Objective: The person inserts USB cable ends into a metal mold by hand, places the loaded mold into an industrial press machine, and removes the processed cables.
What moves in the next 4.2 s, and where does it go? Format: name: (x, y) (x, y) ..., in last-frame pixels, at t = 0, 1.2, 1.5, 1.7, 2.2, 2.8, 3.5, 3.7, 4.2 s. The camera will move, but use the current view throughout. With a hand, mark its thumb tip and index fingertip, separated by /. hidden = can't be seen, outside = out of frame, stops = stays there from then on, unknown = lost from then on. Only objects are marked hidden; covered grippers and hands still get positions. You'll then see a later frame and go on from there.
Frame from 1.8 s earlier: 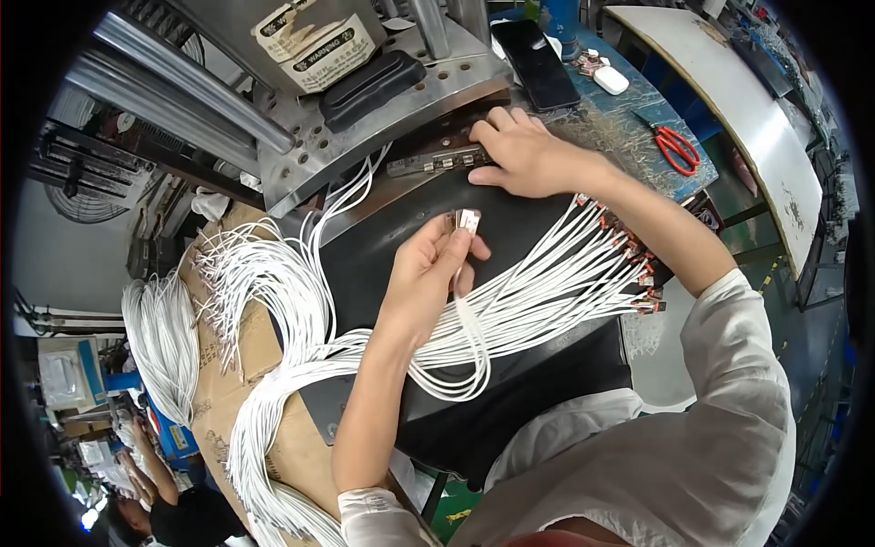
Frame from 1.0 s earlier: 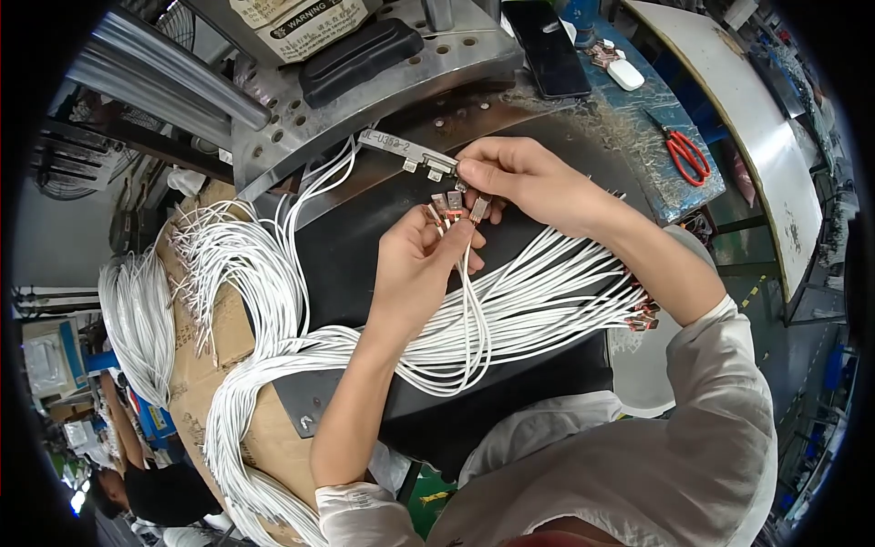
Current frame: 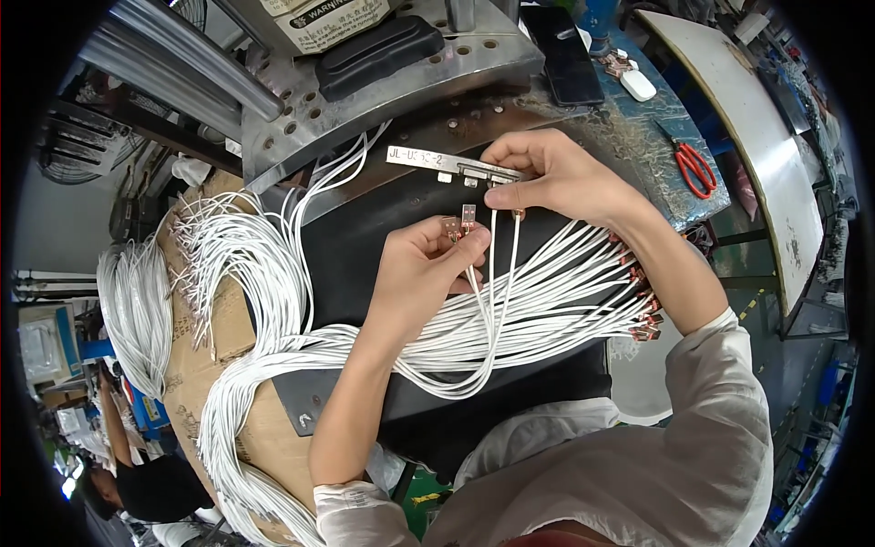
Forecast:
metal mold bar: (458, 165) (464, 175) (463, 198) (460, 190) (490, 185) (490, 185) (490, 185) (472, 193) hidden
metal mold bar: hidden hidden hidden hidden hidden (395, 113) (457, 130) stops
bunch of four white USB cables: (323, 178) (323, 178) (323, 178) (323, 178) (311, 181) (355, 209) hidden hidden hidden
bunch of four white USB cables: (491, 328) (496, 327) (500, 326) (497, 323) (526, 293) (526, 293) (526, 293) (507, 276) (411, 211)
left hand: (480, 230)/(483, 235) (473, 227)/(479, 242) (469, 222)/(482, 240) (468, 219)/(481, 237) (413, 145)/(400, 120) (382, 211)/(375, 223) (511, 310)/(496, 271) (555, 273)/(521, 243) (430, 111)/(414, 127)
right hand: (489, 204)/(478, 184) (494, 216)/(477, 181) (493, 221)/(475, 189) (491, 215)/(475, 186) (440, 80)/(430, 60) (463, 93)/(461, 77) (568, 167)/(564, 162) (536, 169)/(517, 158) (444, 35)/(438, 21)

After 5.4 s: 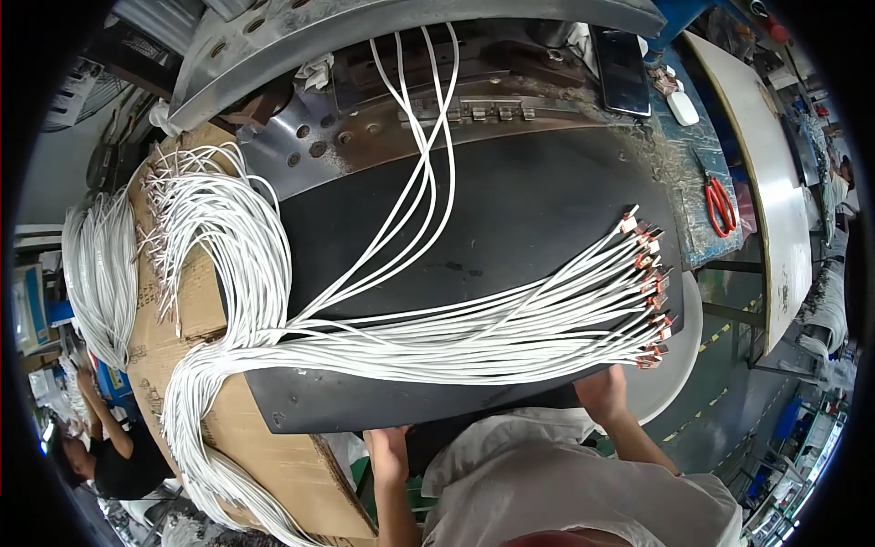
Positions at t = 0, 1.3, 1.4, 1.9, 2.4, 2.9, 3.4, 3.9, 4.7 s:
metal mold bar: (481, 112) (481, 112) (481, 112) (481, 112) (481, 112) (481, 112) (493, 146) (472, 138) (484, 182)
bunch of four white USB cables: hidden hidden hidden (424, 230) (464, 177) (513, 338) (497, 346) (505, 343) (512, 346)
left hand: (387, 419)/(387, 390) (403, 253)/(393, 220) (427, 302)/(421, 268) (339, 241)/(327, 226) (331, 228)/(332, 218) (553, 206)/(559, 210) (513, 232)/(508, 230) stops
right hand: (594, 365)/(570, 351) (626, 98)/(639, 71) (621, 88)/(637, 62) (525, 303)/(519, 261) (555, 236)/(555, 222) (536, 160)/(511, 137) (519, 170)/(524, 156) (518, 166)/(503, 177) (518, 218)/(506, 189)

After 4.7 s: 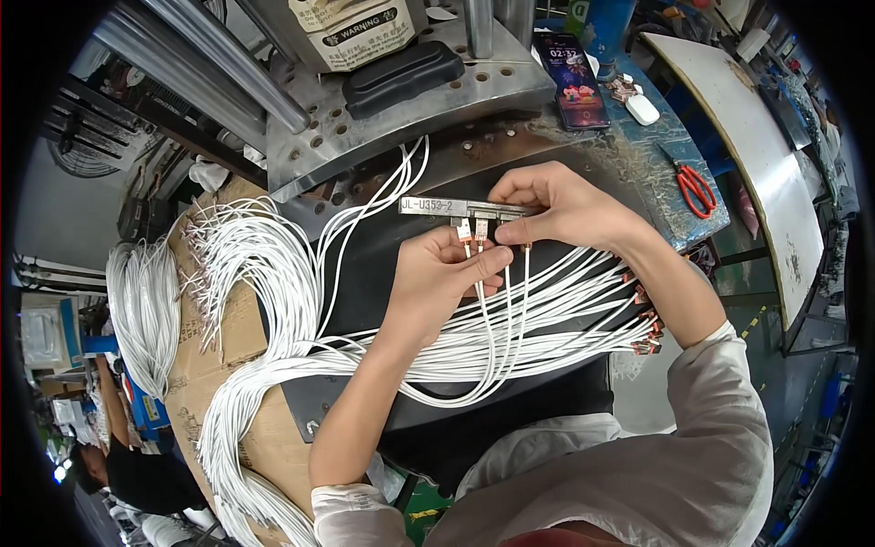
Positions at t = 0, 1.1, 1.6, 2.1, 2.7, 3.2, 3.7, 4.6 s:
metal mold bar: (468, 209) (469, 210) (501, 202) (501, 202) (501, 202) (469, 184) hidden hidden
bunch of four white USB cables: (350, 219) (350, 219) (352, 217) (383, 208) hidden hidden hidden hidden
bunch of four white USB cables: (502, 335) (522, 314) (522, 314) (522, 314) (522, 314) (507, 276) (421, 240) (426, 239)
left hand: (500, 248)/(492, 246) (447, 202)/(432, 182) (433, 150)/(419, 139) (440, 196)/(427, 217) (384, 300)/(363, 269) (550, 261)/(518, 254) (438, 132)/(418, 147) (400, 112)/(387, 93)
right hand: (500, 235)/(489, 213) (490, 216)/(485, 198) (457, 76)/(442, 69) (462, 102)/(459, 86) (578, 216)/(570, 208) (514, 169)/(495, 159) (471, 54)/(477, 45) (418, 99)/(424, 117)

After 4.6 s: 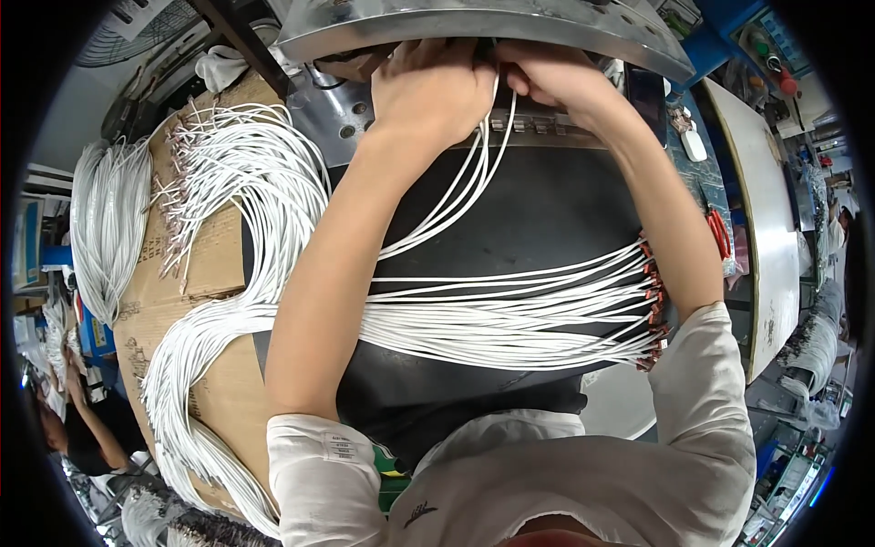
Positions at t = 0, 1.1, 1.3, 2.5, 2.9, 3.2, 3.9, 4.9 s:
bunch of four white USB cables: (458, 198) (462, 186) (468, 186) (466, 188) (466, 188) (366, 129) (371, 137) (371, 137)
bunch of four white USB cables: hidden hidden hidden hidden hidden hidden (469, 205) (574, 275)
left hand: (477, 54)/(463, 30) (481, 63)/(481, 34) (490, 62)/(480, 33) (395, 379)/(389, 362) (522, 367)/(527, 349) (388, 177)/(389, 155) (408, 230)/(408, 211) (651, 225)/(646, 240)
right hand: (498, 49)/(494, 69) (553, 29)/(551, 21) (552, 34)/(545, 24) (602, 343)/(570, 321) (570, 446)/(542, 402) (615, 326)/(625, 255) (565, 297)/(558, 233) (662, 128)/(602, 134)

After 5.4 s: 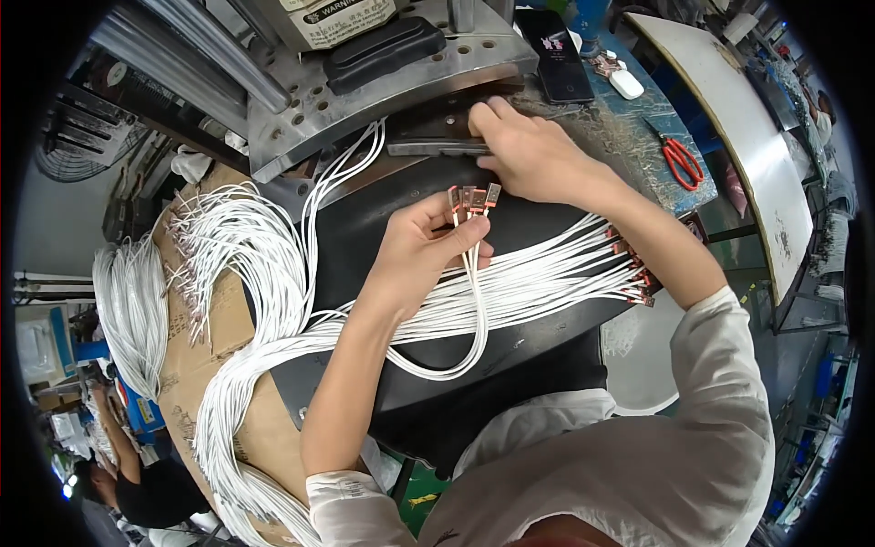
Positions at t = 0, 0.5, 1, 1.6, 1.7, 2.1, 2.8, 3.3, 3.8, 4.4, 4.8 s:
metal mold bar: (444, 146) (450, 126) (450, 143) (459, 171) (458, 181) (478, 179) (454, 183) (480, 171) (480, 171) (480, 171) (469, 175)
bunch of four white USB cables: (479, 312) (488, 296) (492, 293) (495, 292) (496, 292) (506, 291) (509, 263) (509, 264) (509, 264) (509, 264) (505, 256)
left hand: (486, 215)/(487, 204) (495, 210)/(495, 204) (490, 204)/(491, 205) (481, 206)/(486, 208) (484, 209)/(489, 209) (492, 230)/(490, 220) (470, 203)/(459, 204) (414, 126)/(405, 92) (434, 120)/(422, 122) (372, 274)/(346, 241) (549, 240)/(519, 218)
right hand: (484, 150)/(484, 127) (485, 147)/(479, 166) (487, 160)/(478, 171) (495, 203)/(483, 182) (494, 208)/(480, 184) (503, 203)/(490, 175) (492, 189)/(478, 166) (459, 45)/(455, 30) (458, 52)/(454, 36) (537, 149)/(534, 142) (525, 159)/(508, 149)

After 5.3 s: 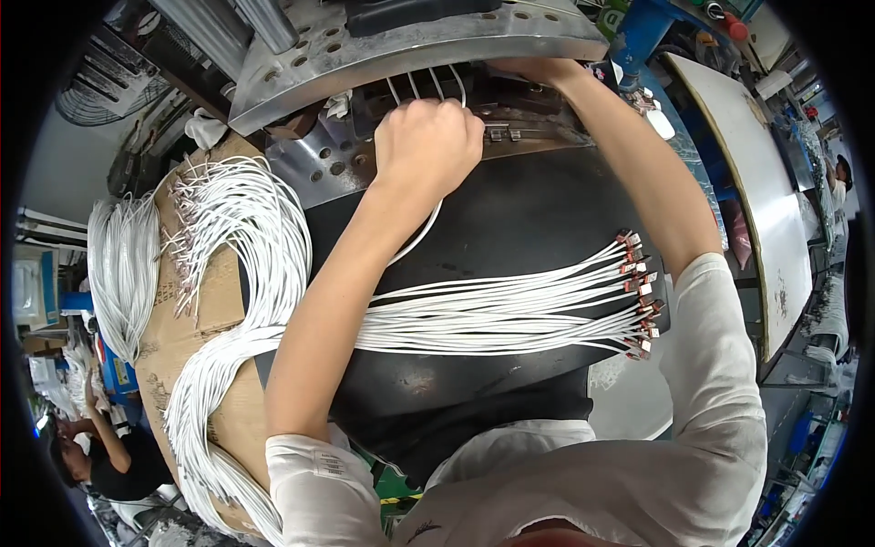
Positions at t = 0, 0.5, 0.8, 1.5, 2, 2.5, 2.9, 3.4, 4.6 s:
metal mold bar: (498, 133) (498, 133) (498, 133) (498, 133) (498, 133) (498, 133) (498, 133) (498, 133) (483, 156)
bunch of four white USB cables: hidden hidden hidden hidden hidden (479, 216) (479, 192) (558, 285) (511, 315)
left hand: (468, 115)/(450, 129) (465, 123)/(436, 114) (436, 491)/(468, 449) (382, 411)/(382, 394) (484, 352)/(479, 307) (424, 251)/(417, 245) (404, 226)/(403, 217) (601, 221)/(606, 227) (532, 227)/(527, 217)
right hand: (476, 42)/(467, 22) (468, 69)/(463, 40) (592, 471)/(550, 457) (598, 353)/(566, 339) (516, 507)/(465, 485) (561, 272)/(551, 228) (559, 241)/(550, 225) (589, 155)/(543, 167) (528, 178)/(513, 190)

